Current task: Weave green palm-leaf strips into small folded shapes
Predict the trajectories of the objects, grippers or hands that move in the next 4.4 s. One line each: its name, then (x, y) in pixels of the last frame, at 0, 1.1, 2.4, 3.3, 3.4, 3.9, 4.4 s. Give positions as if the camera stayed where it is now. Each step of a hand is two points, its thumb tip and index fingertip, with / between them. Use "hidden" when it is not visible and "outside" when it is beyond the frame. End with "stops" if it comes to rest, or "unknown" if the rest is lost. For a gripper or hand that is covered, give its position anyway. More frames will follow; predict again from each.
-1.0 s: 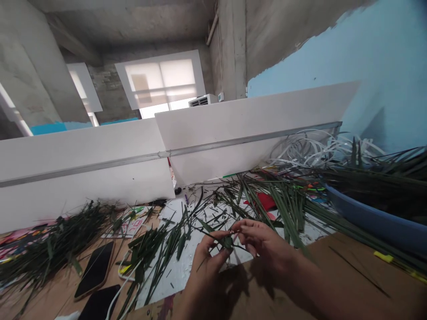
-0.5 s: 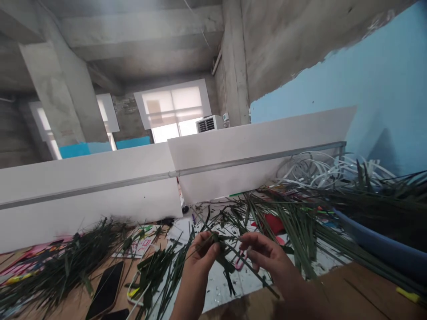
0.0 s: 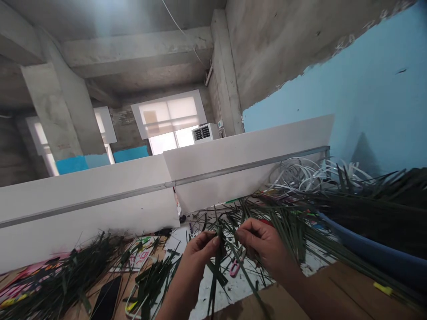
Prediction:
woven green palm-leaf piece: (220, 242) (231, 245) (231, 276) (227, 274) (228, 273) (231, 276) (238, 282)
left hand: (221, 235)/(223, 238) (231, 241)/(226, 246) (235, 281)/(231, 281) unknown
right hand: (236, 229)/(241, 238) (236, 236)/(234, 237) (231, 269)/(233, 276) (233, 274)/(236, 282) (235, 279)/(237, 281) (235, 269)/(238, 274) (236, 272)/(238, 273)

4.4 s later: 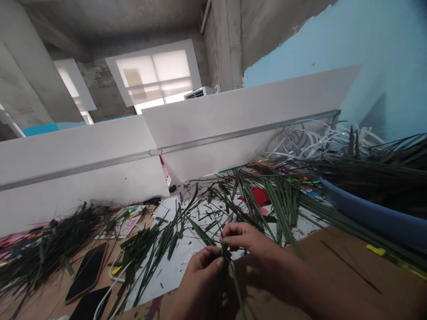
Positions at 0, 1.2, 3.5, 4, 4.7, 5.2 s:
woven green palm-leaf piece: (225, 252) (216, 247) (208, 248) (204, 251) (200, 255) (205, 231)
left hand: (229, 258)/(226, 254) (217, 247)/(216, 244) (208, 248)/(210, 247) unknown

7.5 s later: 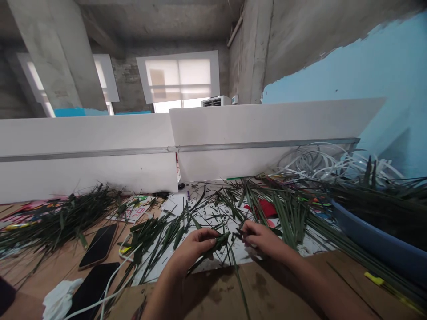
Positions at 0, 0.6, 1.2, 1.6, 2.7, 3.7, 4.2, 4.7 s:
woven green palm-leaf piece: (222, 240) (228, 243) (228, 239) (228, 240) (232, 239) (232, 232) stops
small pink-handled scissors: (242, 236) (253, 234) (250, 232) (250, 231) (254, 230) (252, 232) (252, 231) (255, 228)
left hand: (221, 243)/(220, 239) (227, 246)/(227, 241) (226, 241)/(227, 237) (224, 237)/(227, 238) (232, 246)/(232, 238) (233, 238)/(232, 239) stops
right hand: (249, 242)/(246, 239) (250, 230)/(246, 227) (235, 235)/(235, 237) (235, 232)/(236, 237) (236, 229)/(240, 237) (233, 236)/(235, 235) (234, 235)/(238, 235) (236, 231)/(237, 225)

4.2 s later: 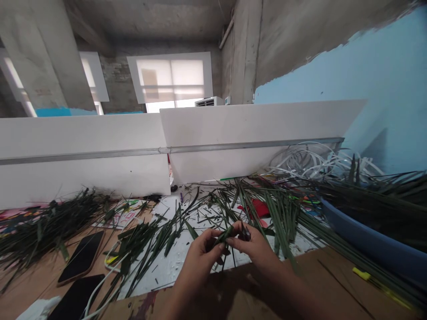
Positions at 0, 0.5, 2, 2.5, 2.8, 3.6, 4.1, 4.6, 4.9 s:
woven green palm-leaf piece: (224, 236) (224, 236) (223, 239) (224, 240) (224, 238) (225, 238) (224, 239) (214, 234) (213, 234)
small pink-handled scissors: (244, 234) (247, 231) (248, 230) (248, 230) (248, 229) (250, 227) (246, 231) (253, 231) (241, 224)
left hand: (227, 243)/(226, 239) (227, 241)/(226, 240) (224, 248)/(225, 238) (220, 245)/(225, 246) (221, 242)/(223, 238) (222, 242)/(224, 239) (222, 242)/(223, 241) (209, 237)/(215, 234) (208, 236)/(213, 232)
right hand: (226, 239)/(231, 238) (228, 234)/(229, 228) (229, 236)/(234, 231) (228, 236)/(233, 233) (229, 234)/(233, 232) (230, 232)/(233, 232) (228, 234)/(230, 233) (252, 209)/(241, 215) (235, 225)/(239, 231)

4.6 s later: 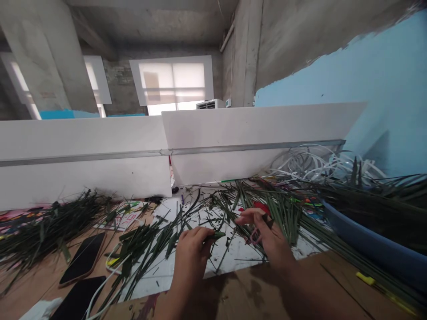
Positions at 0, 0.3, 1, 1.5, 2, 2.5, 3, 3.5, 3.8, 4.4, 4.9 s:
woven green palm-leaf piece: (216, 236) (215, 236) (216, 242) (221, 249) (230, 267) (225, 256) (209, 232) (213, 233) (212, 232) (212, 230) (208, 227)
small pink-handled scissors: (254, 234) (242, 226) (240, 231) (241, 227) (244, 240) (240, 233) (231, 247) (230, 251) (229, 251) (224, 257) (226, 254)
left hand: (211, 239)/(216, 236) (210, 239)/(214, 235) (211, 244)/(215, 238) (214, 250)/(220, 247) (221, 264)/(232, 266) (219, 254)/(226, 252) (206, 234)/(207, 231) (209, 236)/(211, 233) (209, 236)/(210, 232) (209, 233)/(209, 231) (208, 232)/(206, 229)
right hand: (254, 211)/(242, 217) (237, 227)/(241, 234) (237, 225)/(239, 236) (239, 226)/(243, 231) (238, 241)/(240, 245) (237, 234)/(242, 238) (229, 257)/(233, 259) (227, 265)/(229, 266) (228, 265)/(230, 267) (219, 263)/(224, 267) (223, 263)/(224, 259)

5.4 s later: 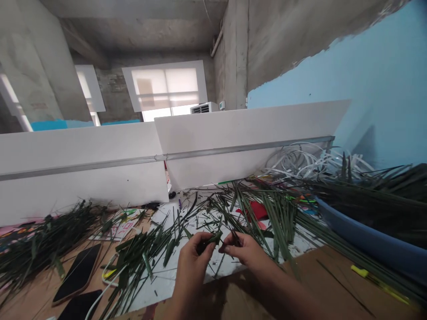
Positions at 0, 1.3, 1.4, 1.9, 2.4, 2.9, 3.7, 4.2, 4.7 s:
woven green palm-leaf piece: (215, 238) (218, 244) (219, 245) (219, 246) (225, 241) (229, 235) stops
small pink-handled scissors: (234, 240) (235, 239) (235, 238) (235, 238) (239, 233) (243, 226) (244, 226) (242, 228) (242, 229)
left hand: (213, 243)/(213, 239) (214, 248)/(216, 246) (213, 250)/(217, 248) (214, 251)/(218, 251) (209, 240)/(213, 243) (220, 256)/(223, 258) (231, 258)/(232, 262) (206, 231)/(217, 242) (227, 250)/(229, 250)
right hand: (221, 249)/(225, 247) (222, 248)/(225, 246) (223, 247)/(227, 247) (222, 247)/(228, 247) (226, 239)/(229, 238) (232, 231)/(235, 231) (232, 229)/(236, 228) (228, 231)/(232, 231) (228, 231)/(232, 231)

